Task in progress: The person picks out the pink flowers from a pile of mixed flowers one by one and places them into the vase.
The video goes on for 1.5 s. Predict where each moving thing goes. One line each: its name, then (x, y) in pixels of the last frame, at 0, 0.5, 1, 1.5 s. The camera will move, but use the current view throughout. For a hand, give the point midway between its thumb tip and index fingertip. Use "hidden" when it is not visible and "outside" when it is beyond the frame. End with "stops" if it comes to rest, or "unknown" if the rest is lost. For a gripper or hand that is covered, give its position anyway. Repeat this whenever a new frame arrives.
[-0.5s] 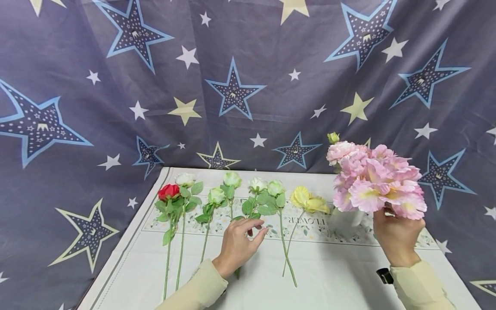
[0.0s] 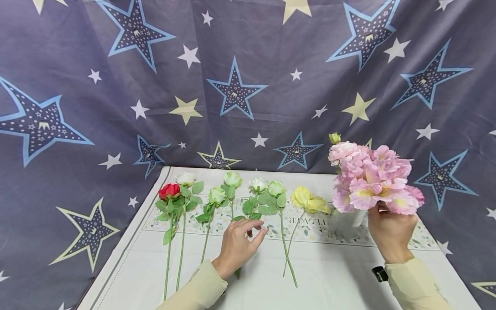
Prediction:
right hand: (370, 199) (367, 202) (367, 202) (368, 209)

